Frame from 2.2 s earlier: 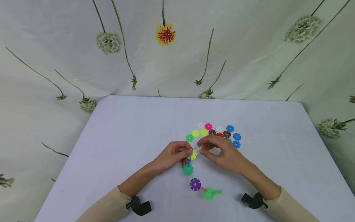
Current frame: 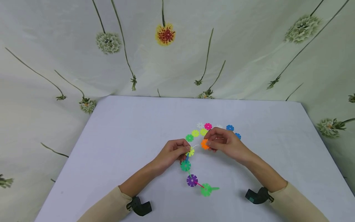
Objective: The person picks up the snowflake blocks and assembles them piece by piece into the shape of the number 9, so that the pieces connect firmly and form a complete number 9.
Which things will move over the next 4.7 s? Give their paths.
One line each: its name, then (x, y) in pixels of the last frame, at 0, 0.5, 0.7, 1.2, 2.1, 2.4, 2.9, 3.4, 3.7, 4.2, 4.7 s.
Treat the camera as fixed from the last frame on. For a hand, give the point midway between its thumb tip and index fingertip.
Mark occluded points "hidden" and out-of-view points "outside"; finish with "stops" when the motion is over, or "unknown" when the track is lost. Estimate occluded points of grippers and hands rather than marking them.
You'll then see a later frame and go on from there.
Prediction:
multicolored snowflake block chain: (190, 173) (189, 176) (188, 177) (190, 178) (194, 179) (194, 183) (189, 183) stops
white snowflake block: (195, 146) (196, 151) (197, 153) (197, 154) (194, 159) (193, 161) stops
orange snowflake block: (206, 144) (203, 149) (204, 151) (203, 153) (199, 153) (197, 156) stops
yellow snowflake block: hidden hidden hidden hidden hidden hidden (226, 149) (227, 150) (224, 153) (219, 151) (208, 152)
right hand: (199, 141) (196, 145) (196, 148) (195, 150) (195, 146) (196, 146) (218, 149) (222, 151) (219, 151) (214, 150) (203, 152)

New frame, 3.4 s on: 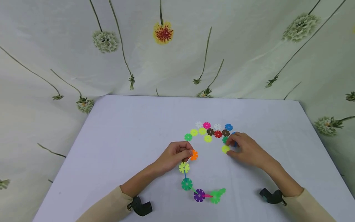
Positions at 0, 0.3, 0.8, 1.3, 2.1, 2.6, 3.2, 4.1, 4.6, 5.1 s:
multicolored snowflake block chain: (189, 183) (188, 183) (188, 183) (189, 183) (190, 184) (193, 191) (191, 188) stops
white snowflake block: (189, 160) (189, 160) (188, 160) (189, 160) (189, 161) (190, 168) (185, 165) (184, 162) (186, 163) (185, 165)
yellow snowflake block: (226, 149) (223, 152) (217, 150) (206, 152) (200, 154) (199, 159) (195, 155) (193, 152) (195, 153) (195, 155)
yellow snowflake block: (208, 139) (208, 139) (208, 139) (208, 139) (208, 139) (208, 139) (206, 141) (207, 140) (205, 148) (202, 152)
left hand: (186, 154) (185, 154) (185, 154) (185, 153) (187, 155) (188, 160) (183, 157) (181, 155) (183, 155) (183, 157)
right hand: (220, 150) (218, 150) (213, 149) (202, 151) (197, 156) (197, 160) (199, 143) (201, 138) (199, 145) (195, 149)

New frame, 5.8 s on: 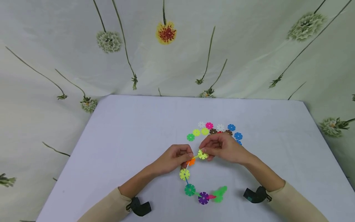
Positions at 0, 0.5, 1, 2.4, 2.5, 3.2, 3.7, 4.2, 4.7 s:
multicolored snowflake block chain: (190, 188) (193, 184) (185, 187) (185, 182) (185, 182) (187, 183) (186, 184) (184, 186) (182, 182)
white snowflake block: (187, 166) (191, 174) (180, 179) (180, 173) (181, 173) (182, 175) (181, 176) (179, 178) (176, 174)
orange snowflake block: (191, 161) (191, 166) (181, 171) (179, 165) (180, 165) (181, 167) (180, 168) (178, 170) (175, 166)
yellow snowflake block: (196, 157) (197, 161) (185, 164) (182, 158) (183, 158) (184, 160) (183, 161) (181, 163) (178, 159)
yellow snowflake block: (203, 154) (202, 156) (189, 159) (187, 153) (188, 153) (189, 154) (188, 155) (186, 158) (182, 153)
light green snowflake block: (191, 137) (191, 137) (191, 137) (196, 149) (196, 150) (194, 153) (193, 154) (192, 155) (188, 150)
left hand: (185, 158) (192, 156) (182, 158) (180, 152) (180, 152) (182, 154) (182, 154) (179, 156) (176, 152)
right hand: (195, 150) (195, 144) (191, 140) (192, 150) (191, 151) (190, 154) (188, 155) (187, 156) (202, 133)

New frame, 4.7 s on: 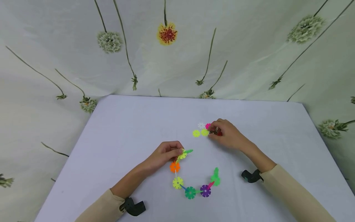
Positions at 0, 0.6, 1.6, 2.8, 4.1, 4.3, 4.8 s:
multicolored snowflake block chain: (182, 183) (181, 182) (185, 183) (190, 185) (183, 188) stops
white snowflake block: (176, 175) (175, 174) (179, 174) (185, 184) (177, 187) stops
orange snowflake block: (175, 167) (174, 166) (178, 167) (181, 178) (173, 180) stops
yellow snowflake block: (177, 160) (177, 159) (180, 160) (183, 171) (174, 172) stops
yellow snowflake block: (183, 154) (182, 153) (185, 155) (184, 163) (175, 164) stops
light green snowflake block: (189, 151) (189, 150) (191, 152) (190, 159) (180, 159) stops
yellow snowflake block: (205, 133) (204, 134) (199, 150) (196, 154) (187, 154) (186, 154) (184, 152)
yellow snowflake block: (196, 133) (196, 133) (196, 133) (196, 133) (197, 133) (197, 134) (197, 143)
left hand: (176, 153) (175, 152) (179, 153) (186, 153) (178, 153) (177, 153) (176, 151)
right hand: (202, 134) (198, 133) (193, 148) (192, 148) (191, 134) (190, 134) (192, 143)

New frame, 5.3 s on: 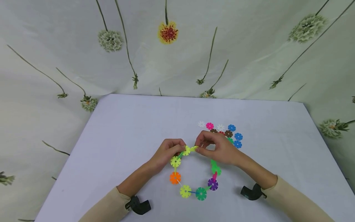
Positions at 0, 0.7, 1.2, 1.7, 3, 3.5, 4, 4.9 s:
multicolored snowflake block chain: (186, 184) (193, 186) (194, 189) (192, 189) (194, 186) (193, 185) (189, 186) (201, 171)
white snowflake block: (180, 184) (187, 187) (188, 191) (185, 190) (187, 187) (187, 187) (184, 186) (196, 177)
orange snowflake block: (175, 178) (182, 181) (182, 185) (180, 184) (182, 181) (182, 181) (179, 180) (190, 174)
yellow snowflake block: (175, 170) (181, 173) (181, 177) (179, 176) (180, 173) (181, 173) (179, 173) (186, 168)
yellow snowflake block: (175, 162) (181, 165) (180, 169) (179, 167) (180, 165) (180, 165) (179, 165) (182, 161)
pink snowflake block: (210, 126) (210, 126) (210, 126) (210, 126) (205, 148) (202, 150) (202, 154) (195, 140)
left hand: (178, 149) (183, 151) (182, 155) (181, 154) (181, 152) (181, 153) (184, 153) (178, 147)
right hand: (189, 149) (191, 153) (196, 142) (203, 127) (198, 145) (195, 148) (195, 151) (206, 144)

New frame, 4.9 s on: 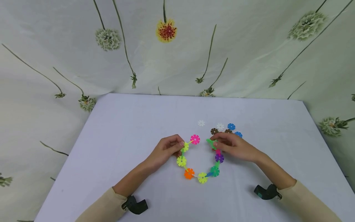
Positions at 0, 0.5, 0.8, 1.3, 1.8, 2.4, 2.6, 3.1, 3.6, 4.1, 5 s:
multicolored snowflake block chain: (201, 171) (206, 174) (207, 177) (205, 178) (199, 177) stops
white snowflake block: (196, 176) (201, 182) (202, 185) (199, 186) (193, 185) stops
orange snowflake block: (189, 173) (195, 180) (195, 184) (192, 183) (187, 182) stops
yellow snowflake block: (185, 168) (190, 176) (190, 180) (187, 180) (183, 178) stops
yellow snowflake block: (181, 161) (185, 169) (185, 175) (183, 173) (178, 172) stops
light green snowflake block: (183, 154) (185, 163) (185, 169) (183, 167) (179, 165) stops
yellow snowflake block: (185, 147) (186, 155) (186, 163) (183, 161) (181, 158) stops
yellow snowflake block: (190, 143) (190, 150) (189, 151) (187, 151) stops
pink snowflake block: (195, 139) (195, 146) (196, 152) (193, 151) (191, 148) stops
brown snowflake block: (214, 131) (214, 131) (214, 131) (214, 131) (214, 131) (213, 133) (206, 135) (198, 148) stops
left hand: (178, 147) (181, 149) (187, 157) (186, 153) (183, 149) stops
right hand: (206, 143) (204, 145) (203, 147) (204, 149) (207, 146) (206, 132) (200, 136) (194, 149) (193, 151) (192, 151) (190, 151)

